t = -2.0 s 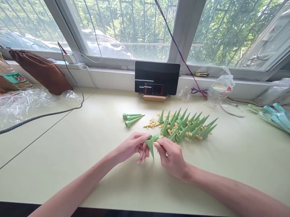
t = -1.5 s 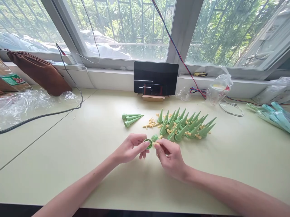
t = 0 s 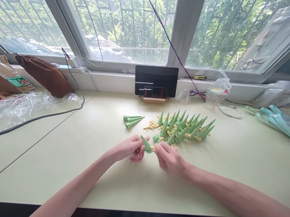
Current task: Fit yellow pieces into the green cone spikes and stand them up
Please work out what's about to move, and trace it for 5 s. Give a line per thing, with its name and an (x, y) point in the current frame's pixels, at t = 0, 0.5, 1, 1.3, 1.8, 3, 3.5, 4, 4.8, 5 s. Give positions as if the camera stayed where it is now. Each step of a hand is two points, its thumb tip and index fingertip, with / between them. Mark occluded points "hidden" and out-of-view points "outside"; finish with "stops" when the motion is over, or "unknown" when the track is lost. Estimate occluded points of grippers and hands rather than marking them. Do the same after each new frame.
green cone spike: (146, 145) (147, 145) (147, 149) (148, 154) (150, 148) (137, 137) (135, 136) (136, 142) (139, 142) (139, 142)
left hand: (151, 138)/(139, 158) (151, 138)/(143, 159) (152, 139)/(149, 154) (153, 142)/(145, 153) (152, 143)/(150, 150) (144, 127)/(143, 128) (137, 126)/(135, 130) (137, 130)/(135, 135) (137, 124)/(134, 132) (138, 125)/(135, 133)
right hand: (157, 151)/(154, 155) (157, 151)/(156, 158) (157, 148)/(158, 156) (157, 146)/(158, 154) (156, 145)/(157, 154) (151, 149)/(150, 152) (151, 147)/(144, 150) (155, 145)/(146, 145) (150, 153)/(148, 159) (150, 153)/(149, 159)

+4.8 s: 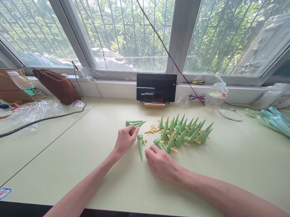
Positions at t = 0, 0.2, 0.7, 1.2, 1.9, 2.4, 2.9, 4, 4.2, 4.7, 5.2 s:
green cone spike: (140, 145) (140, 145) (141, 146) (141, 147) (142, 148) (141, 148) (142, 150) (143, 150) (142, 151) stops
small yellow screw pin: (145, 153) (144, 153) (145, 152) (145, 150) (152, 143) (152, 142) (152, 144) (151, 145) stops
left hand: (139, 128)/(135, 136) (140, 129)/(137, 136) (145, 134)/(142, 135) (144, 137)/(140, 139) (147, 138)/(146, 141) (145, 136)/(145, 139) (147, 139)/(146, 142) (147, 139)/(146, 143) stops
right hand: (151, 156)/(149, 162) (151, 156)/(150, 162) (150, 155)/(149, 161) (150, 152)/(146, 154) (155, 146)/(151, 147) (157, 146)/(153, 146) (154, 147)/(152, 146) (154, 146)/(150, 147) (154, 147)/(150, 147) (153, 146)/(152, 150) (153, 146)/(155, 154)

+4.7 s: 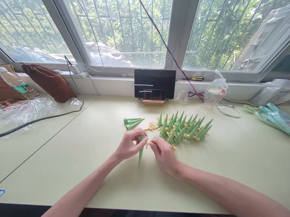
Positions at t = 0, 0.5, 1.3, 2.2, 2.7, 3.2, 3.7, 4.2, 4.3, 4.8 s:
left hand: (147, 138)/(145, 142) (147, 139)/(145, 143) (147, 139)/(144, 143) (146, 137)/(144, 141) (148, 140)/(145, 144) (146, 138)/(144, 142) (147, 140)/(145, 143) (147, 139)/(146, 141) (148, 140)/(147, 140) (149, 146)/(148, 141)
right hand: (152, 144)/(151, 148) (152, 144)/(154, 152) (149, 148)/(149, 144) (150, 147)/(149, 145) (152, 145)/(154, 153) (151, 146)/(150, 146) (152, 145)/(154, 153) (153, 144)/(151, 146) (153, 144)/(151, 147) (154, 144)/(154, 150)

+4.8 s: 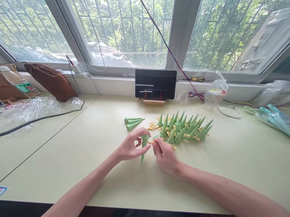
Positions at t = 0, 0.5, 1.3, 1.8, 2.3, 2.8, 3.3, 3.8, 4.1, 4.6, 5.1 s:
green cone spike: (144, 147) (143, 146) (145, 146) (146, 142) (147, 141) (146, 141) (141, 139) (144, 140) (144, 139) (144, 139) (146, 137)
small yellow screw pin: (152, 143) (153, 141) (153, 142) (154, 143) (154, 144) (154, 143) (148, 134) (150, 137) (150, 136) stops
left hand: (149, 145)/(149, 141) (150, 142)/(148, 139) (150, 145)/(150, 141) (151, 145)/(150, 144) (150, 145)/(150, 147) (151, 145)/(149, 145) (147, 133)/(144, 131) (148, 135)/(147, 131) (141, 128)/(140, 127) (133, 129)/(133, 124) (132, 130)/(134, 127)
right hand: (154, 144)/(155, 150) (153, 143)/(152, 146) (154, 142)/(154, 148) (156, 141)/(156, 148) (156, 141)/(157, 149) (156, 141)/(157, 149) (153, 145)/(156, 154) (148, 156)/(152, 163) (148, 157)/(152, 166) (144, 160)/(139, 153) (145, 158)/(140, 152)

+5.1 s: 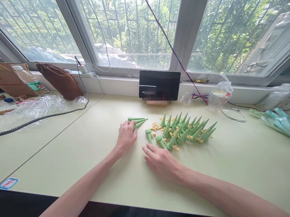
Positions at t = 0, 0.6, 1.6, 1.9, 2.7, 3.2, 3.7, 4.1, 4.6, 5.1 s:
green cone spike: (149, 136) (149, 136) (145, 141) (169, 153) (190, 141) stops
green cone spike: (138, 125) (138, 126) (139, 126) (140, 126) (136, 124) (136, 129) (132, 134) (134, 135) (136, 135) (140, 133)
small yellow screw pin: (155, 135) hidden hidden (175, 164) (189, 153) (195, 148) stops
left hand: (135, 129)/(137, 126) (136, 129)/(138, 127) (138, 129)/(139, 127) (139, 128)/(140, 126) (139, 123)/(137, 118) (137, 120)/(136, 120) (139, 121)/(137, 125) (140, 121)/(138, 126) stops
right hand: (148, 157)/(142, 151) (153, 150)/(147, 141) (162, 149)/(150, 146) (182, 140)/(179, 146) (193, 132)/(196, 136) (156, 146)/(152, 148) (149, 133)/(148, 133) (150, 138)/(147, 136) (152, 145)/(146, 143) (156, 153)/(145, 151)

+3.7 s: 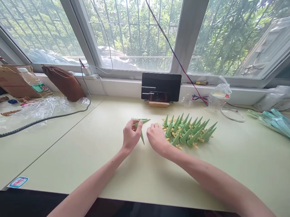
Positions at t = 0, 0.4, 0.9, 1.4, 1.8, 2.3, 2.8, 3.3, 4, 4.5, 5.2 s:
green cone spike: (140, 133) (142, 134) (142, 134) (143, 134) (147, 137) (148, 140) (150, 140) (149, 140) (148, 142) (148, 143) (147, 141)
yellow plastic valve piece: hidden hidden hidden (149, 145) (154, 140) (153, 138) (154, 138) (154, 138) (154, 140) (154, 140) (154, 137)
left hand: (143, 121)/(141, 125) (144, 122)/(142, 126) (145, 122)/(143, 127) (144, 121)/(144, 126) (150, 125)/(150, 128) (155, 130)/(150, 132) (152, 127)/(153, 132) (154, 128)/(152, 134) (157, 132)/(152, 137) (158, 133)/(152, 138) (153, 128)/(152, 133)
right hand: (152, 133)/(151, 133) (153, 138)/(150, 136) (155, 145)/(149, 143) (160, 152)/(149, 150) (157, 142)/(150, 140) (156, 142)/(152, 138) (157, 140)/(154, 137) (158, 140)/(155, 137) (157, 141)/(154, 140) (158, 141)/(153, 140) (156, 141)/(153, 136)

